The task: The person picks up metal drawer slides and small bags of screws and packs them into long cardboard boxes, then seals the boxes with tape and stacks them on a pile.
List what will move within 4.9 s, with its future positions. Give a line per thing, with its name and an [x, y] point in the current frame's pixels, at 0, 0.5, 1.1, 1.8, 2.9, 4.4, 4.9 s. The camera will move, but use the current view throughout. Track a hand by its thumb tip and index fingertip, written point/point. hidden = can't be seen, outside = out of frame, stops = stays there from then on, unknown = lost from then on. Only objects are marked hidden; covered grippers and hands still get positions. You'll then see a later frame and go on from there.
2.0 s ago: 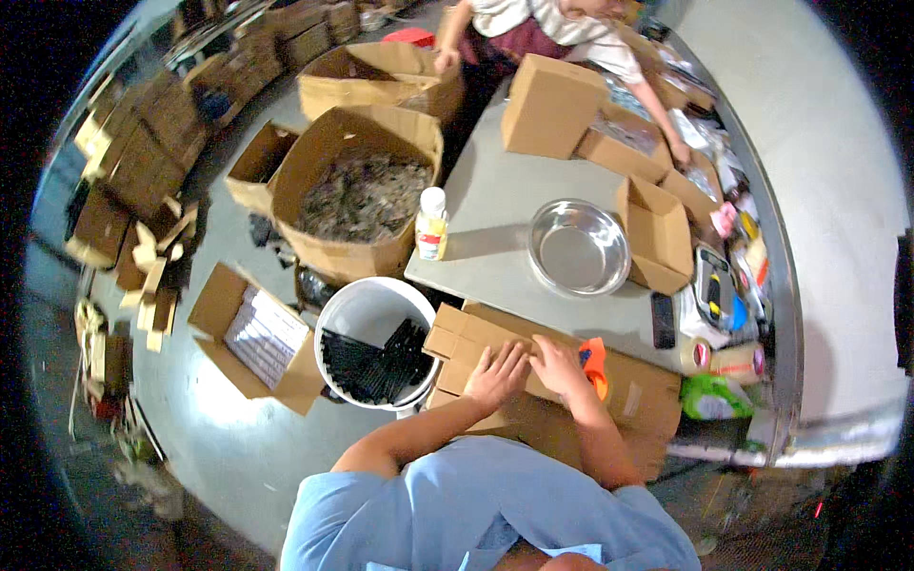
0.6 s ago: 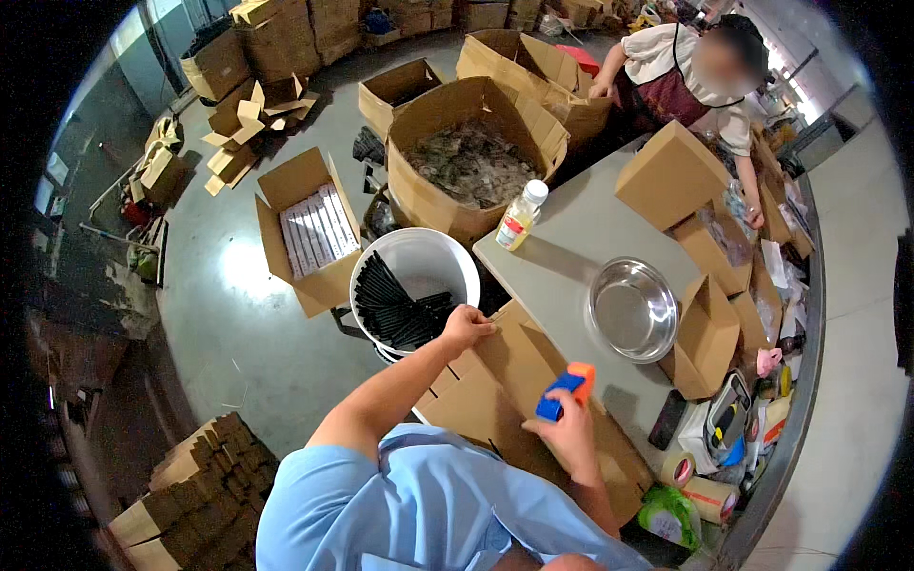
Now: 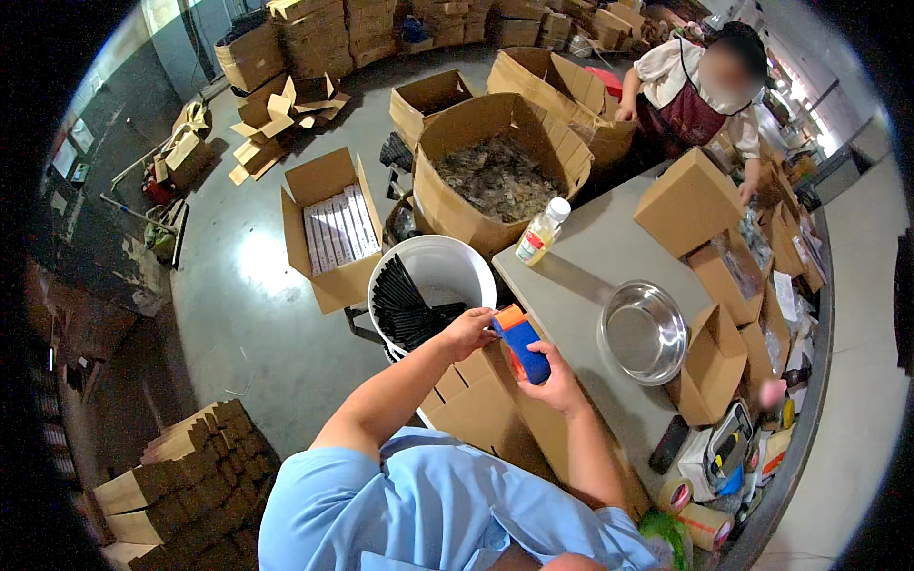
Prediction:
orange and blue tape dispenser: [520, 344] [536, 385] [595, 470] [524, 465] [524, 465] [599, 502] [609, 502]
long narrow cardboard box: [554, 414] [557, 413] [574, 427] [542, 474] [538, 471] [569, 481] [536, 465]
left hand: [496, 311]/[503, 317] [487, 339]/[469, 336] [511, 345]/[502, 316] [467, 419]/[488, 400] [557, 482]/[566, 465] [567, 510]/[575, 497] [559, 510]/[584, 487]
right hand: [524, 380]/[533, 347] [537, 404]/[543, 373] [589, 498]/[590, 466] [554, 529]/[575, 542] [543, 482]/[554, 492] [605, 500]/[606, 506] [619, 492]/[627, 503]

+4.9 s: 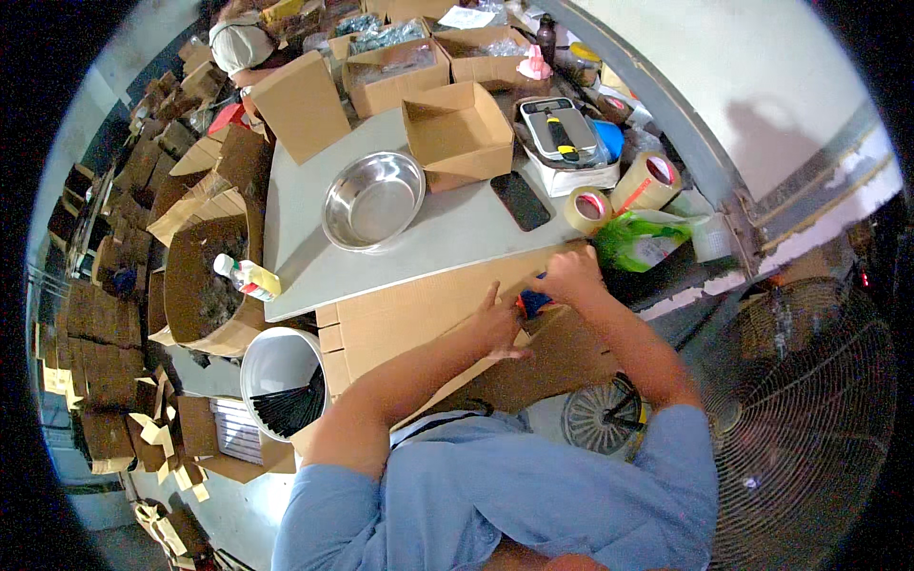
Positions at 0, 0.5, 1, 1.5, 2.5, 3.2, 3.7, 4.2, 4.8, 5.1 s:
orange and blue tape dispenser: [536, 300] [597, 298] [580, 336] [580, 336] [580, 336] [580, 336] [580, 336] [580, 336] [580, 336] [568, 310]
long narrow cardboard box: [450, 364] [463, 379] [403, 387] [383, 422] hidden hidden hidden hidden hidden hidden
left hand: [529, 352]/[520, 315] [547, 349]/[532, 322] [326, 434]/[293, 427] [285, 417]/[293, 403] outside outside [473, 521]/[476, 512] [424, 458]/[427, 443] [422, 384]/[408, 351] [422, 366]/[399, 338]
right hand: [531, 284]/[558, 277] [585, 318]/[605, 318] [512, 304]/[521, 298] [563, 381]/[558, 378] unknown

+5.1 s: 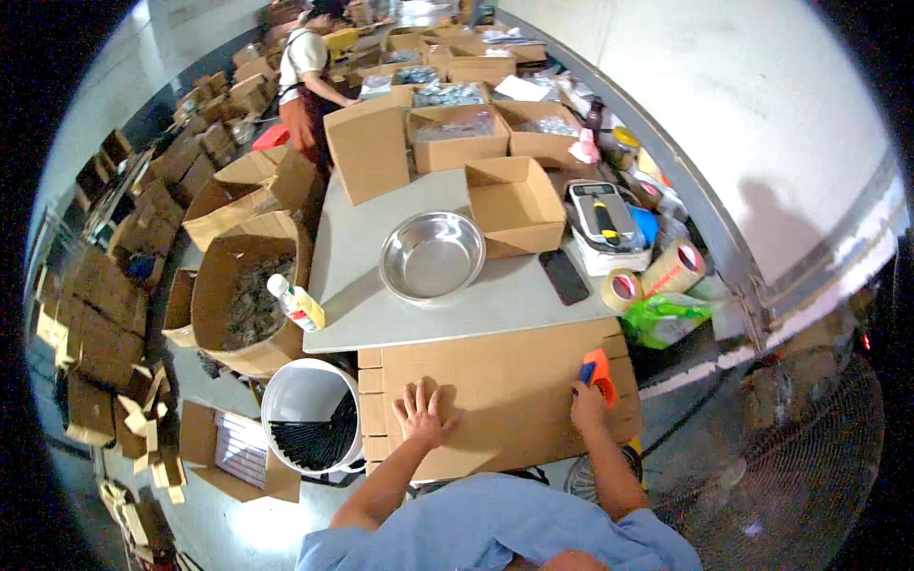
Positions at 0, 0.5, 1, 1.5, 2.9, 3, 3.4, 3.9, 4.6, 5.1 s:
orange and blue tape dispenser: [597, 377] [527, 292] stops
slotted cardboard box blank: [500, 400] [500, 400] [500, 401] [504, 405] [505, 408] [503, 407] [500, 402] [507, 403] [476, 376] [474, 380]
round steel bowl: [431, 257] [431, 257] [437, 255] [398, 240] stops
left hand: [456, 417]/[436, 389] [418, 414]/[393, 396] [460, 320]/[452, 303] [388, 354]/[368, 346] [456, 387]/[451, 348] [454, 382]/[450, 345] [447, 379]/[448, 348] [453, 391]/[451, 372] [460, 439]/[470, 404] [356, 411]/[342, 411]
right hand: [573, 391]/[574, 381] [573, 330]/[582, 312] [615, 371]/[631, 373] [617, 376]/[624, 380] [565, 380]/[560, 340] [568, 377]/[561, 336] [569, 372]/[567, 335] [567, 379]/[570, 360] [516, 365]/[514, 334] [484, 422]/[483, 385]

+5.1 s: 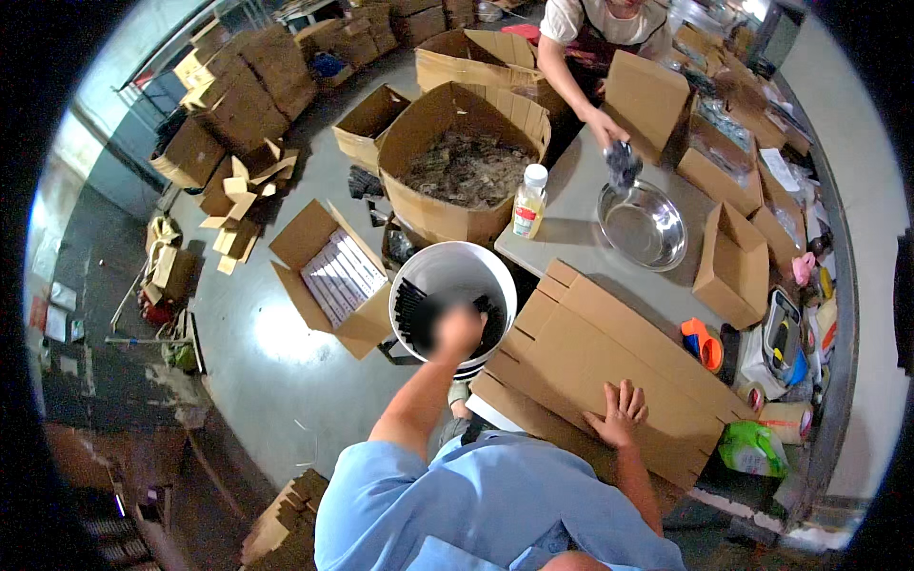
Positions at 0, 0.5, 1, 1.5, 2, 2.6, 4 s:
small bunch of black rods: hidden hidden [415, 340] [447, 332] [602, 362] stops
left hand: [492, 328]/[474, 317] [433, 337]/[430, 333] [419, 350]/[425, 359] [462, 345]/[473, 349] [633, 371]/[636, 378] [368, 301]/[361, 301] [365, 278]/[372, 282]

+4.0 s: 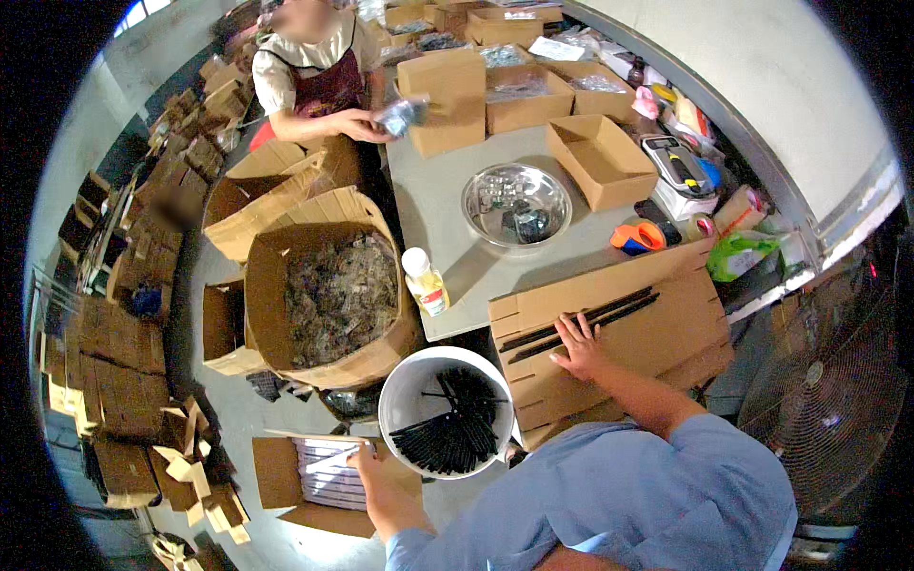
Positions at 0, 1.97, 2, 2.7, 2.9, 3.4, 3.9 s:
white metal drawer slides: [336, 457] [570, 322] [570, 322] [579, 324] stops
clear bag of dark screws: [401, 114] [401, 114] [401, 114] [496, 207] [509, 204] [664, 258] [666, 297]
clear bag of black fittings: [530, 224] [530, 224] [530, 224] [518, 224] [515, 224] [507, 224] [605, 258]
left hand: [352, 450]/[359, 447] [539, 345]/[503, 330] [541, 345]/[504, 330] [557, 348]/[528, 333] [534, 288]/[516, 270] [513, 243]/[500, 220] [594, 270]/[579, 266]
right hand: [552, 359]/[557, 323] [625, 282]/[627, 260] [613, 274]/[614, 252] [507, 231]/[510, 223] [512, 219]/[517, 217] [663, 258]/[664, 261] [642, 295]/[643, 285]

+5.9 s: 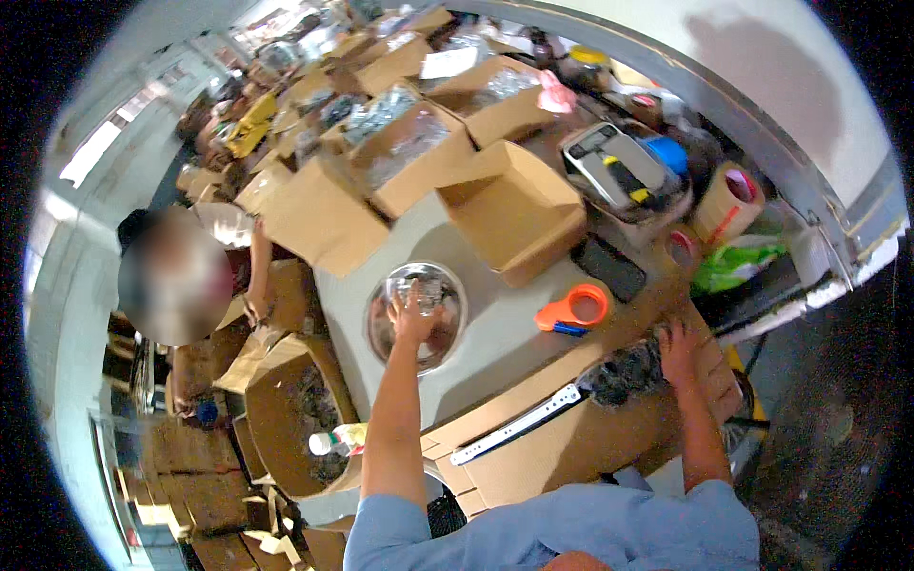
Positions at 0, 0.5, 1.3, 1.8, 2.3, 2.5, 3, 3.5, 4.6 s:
slotted cardboard box blank: [578, 414] [578, 414] [573, 399] [550, 417] [563, 418] [562, 416] [562, 411] [564, 403] [565, 403]
clear bag of silver hardware: [420, 295] [429, 344] [600, 429] [587, 431] [606, 424] [610, 427] [593, 443] stops
bunch of curved black handles: hidden hidden [416, 326] [416, 326] [417, 324] [425, 325] [554, 366] [604, 341] [619, 349]
left hand: [439, 310]/[415, 285] [461, 370]/[448, 362] [596, 447]/[605, 426] [595, 458]/[613, 411] [614, 438]/[622, 417] [615, 444]/[622, 419] [598, 467]/[608, 420] [587, 461]/[590, 421] [590, 468]/[584, 426]
right hand: [662, 330]/[673, 316] [651, 360]/[664, 336] [548, 394]/[548, 378] [430, 311]/[445, 293] [424, 318]/[422, 287] [439, 317]/[443, 306] [586, 377]/[582, 369] [630, 338]/[625, 332] [598, 391]/[592, 378]

